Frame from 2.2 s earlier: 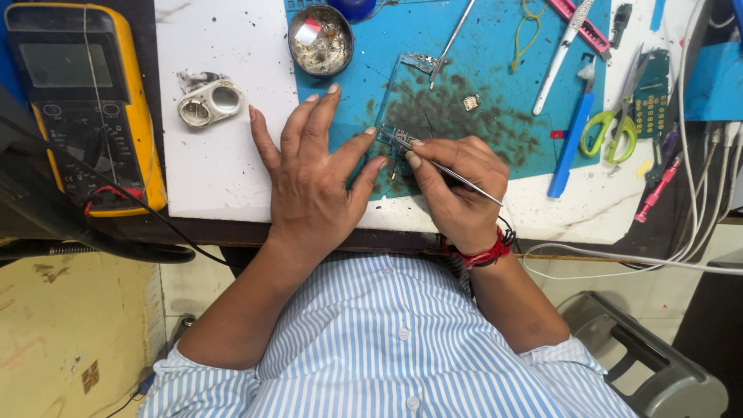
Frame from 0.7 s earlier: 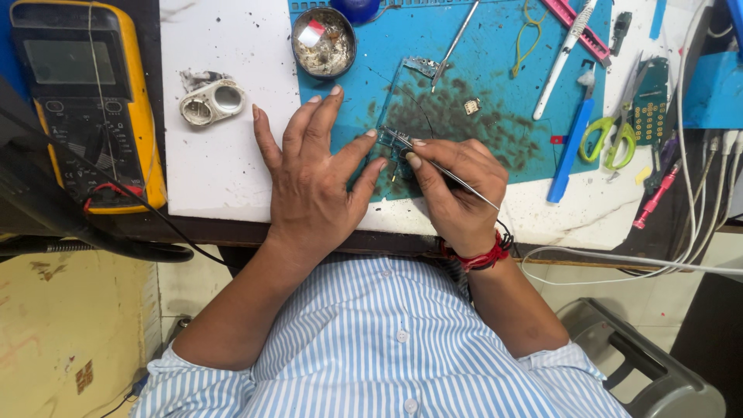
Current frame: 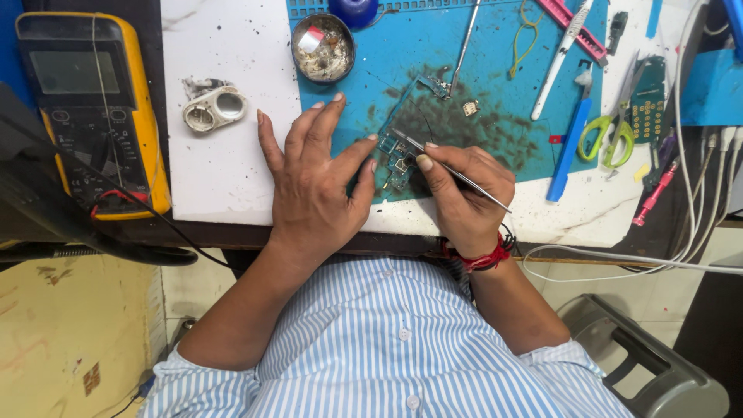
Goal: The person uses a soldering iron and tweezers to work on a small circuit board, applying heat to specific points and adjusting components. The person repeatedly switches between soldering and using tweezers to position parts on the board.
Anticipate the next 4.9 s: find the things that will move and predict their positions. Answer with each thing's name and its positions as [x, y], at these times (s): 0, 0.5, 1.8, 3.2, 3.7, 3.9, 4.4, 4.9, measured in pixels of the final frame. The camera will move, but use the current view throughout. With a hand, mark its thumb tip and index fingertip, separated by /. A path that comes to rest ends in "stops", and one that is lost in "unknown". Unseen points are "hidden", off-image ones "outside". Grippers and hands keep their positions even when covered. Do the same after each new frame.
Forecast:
metal tweezers: [453, 172] [449, 184] [443, 188] [444, 178] stops
left hand: [376, 168]/[370, 145] [409, 194]/[363, 142] [404, 189]/[367, 144] unknown
right hand: [422, 160]/[429, 146] [423, 171]/[427, 153] [416, 173]/[416, 161] [420, 163]/[423, 149] [419, 165]/[422, 151] [418, 166]/[420, 151] [429, 162]/[431, 151] [421, 163]/[423, 151]

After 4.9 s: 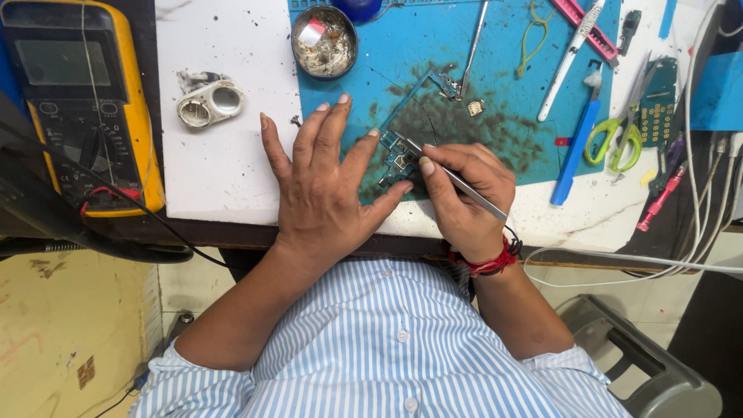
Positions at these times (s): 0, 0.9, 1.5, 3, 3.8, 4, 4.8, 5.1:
metal tweezers: [452, 178] [447, 196] [466, 177] [450, 191] [457, 170] stops
right hand: [426, 162]/[428, 149] [416, 187]/[420, 176] [453, 172]/[458, 154] [421, 186]/[425, 176] [432, 157]/[438, 148] stops

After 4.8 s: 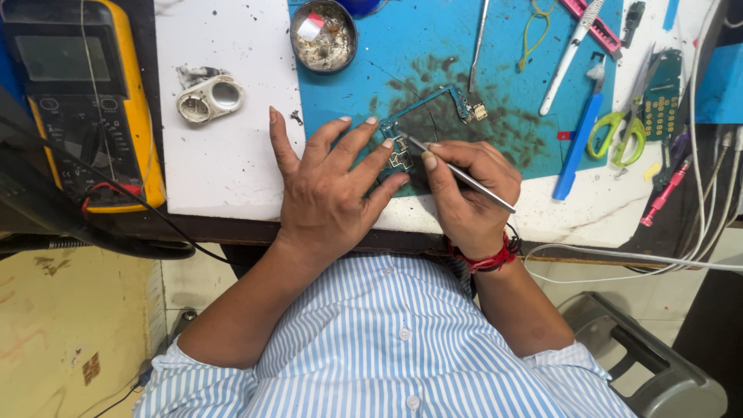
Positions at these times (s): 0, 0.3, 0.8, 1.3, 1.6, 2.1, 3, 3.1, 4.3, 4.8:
metal tweezers: [454, 170] [452, 168] [451, 169] [452, 169] [449, 172] [452, 169] [462, 179] [462, 179] [454, 173] [446, 184]
right hand: [429, 154]/[434, 146] [428, 155]/[432, 145] [429, 155]/[435, 147] [428, 153]/[433, 147] [423, 157]/[428, 147] [426, 157]/[429, 149] [432, 158]/[437, 156] [430, 160]/[435, 158] [434, 164]/[441, 150] [426, 175]/[433, 156]

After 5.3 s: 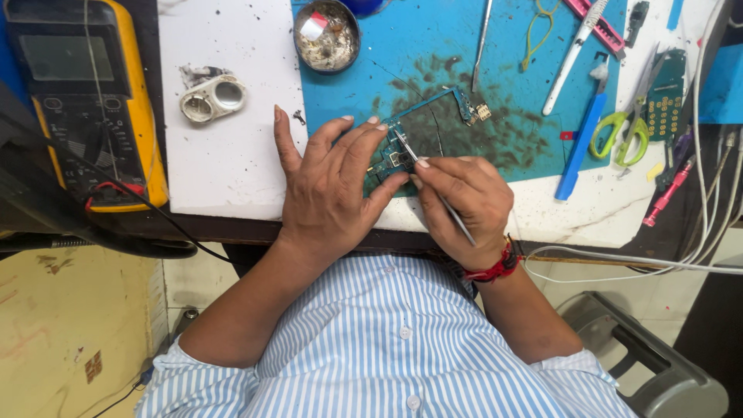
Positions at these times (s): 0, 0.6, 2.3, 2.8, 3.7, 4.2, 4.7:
metal tweezers: [435, 188] [428, 186] [586, 22] stops
black soldering iron: hidden hidden hidden hidden [405, 164] [514, 151] [454, 161]
right hand: [421, 180]/[422, 167] [418, 182]/[416, 165] [539, 335]/[580, 328] [578, 400]/[600, 394] [391, 186]/[417, 158] [509, 147]/[523, 128] [425, 154]/[446, 120]

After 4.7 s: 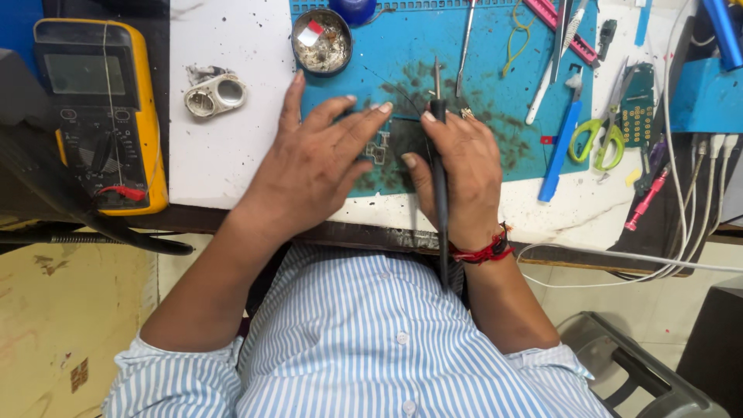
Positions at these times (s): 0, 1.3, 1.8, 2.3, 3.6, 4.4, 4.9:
black soldering iron: [440, 163] [451, 196] [439, 203] [439, 204] [438, 208] [459, 200] [458, 196]
left hand: [368, 167]/[379, 104] [360, 153]/[353, 129] stops
right hand: [412, 157]/[431, 123] [418, 174]/[429, 163] [404, 180]/[414, 171] [405, 181]/[414, 172] [402, 185]/[411, 178] [428, 174]/[439, 167] [434, 162]/[444, 157]

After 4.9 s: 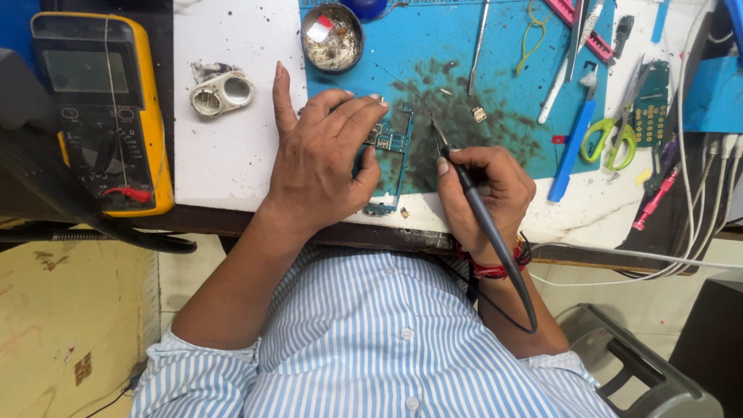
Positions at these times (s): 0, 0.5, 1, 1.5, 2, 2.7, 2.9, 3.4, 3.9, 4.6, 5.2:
black soldering iron: [472, 197] [500, 204] [503, 194] [461, 214] [455, 216] stops
right hand: [448, 161]/[460, 156] [468, 172]/[470, 164] [468, 168]/[478, 158] [426, 183]/[440, 177] [421, 186]/[433, 180] [419, 186]/[431, 181] [419, 185]/[431, 180] [418, 185]/[430, 180] [417, 182]/[428, 175] [415, 179]/[427, 171] [417, 181]/[430, 178]

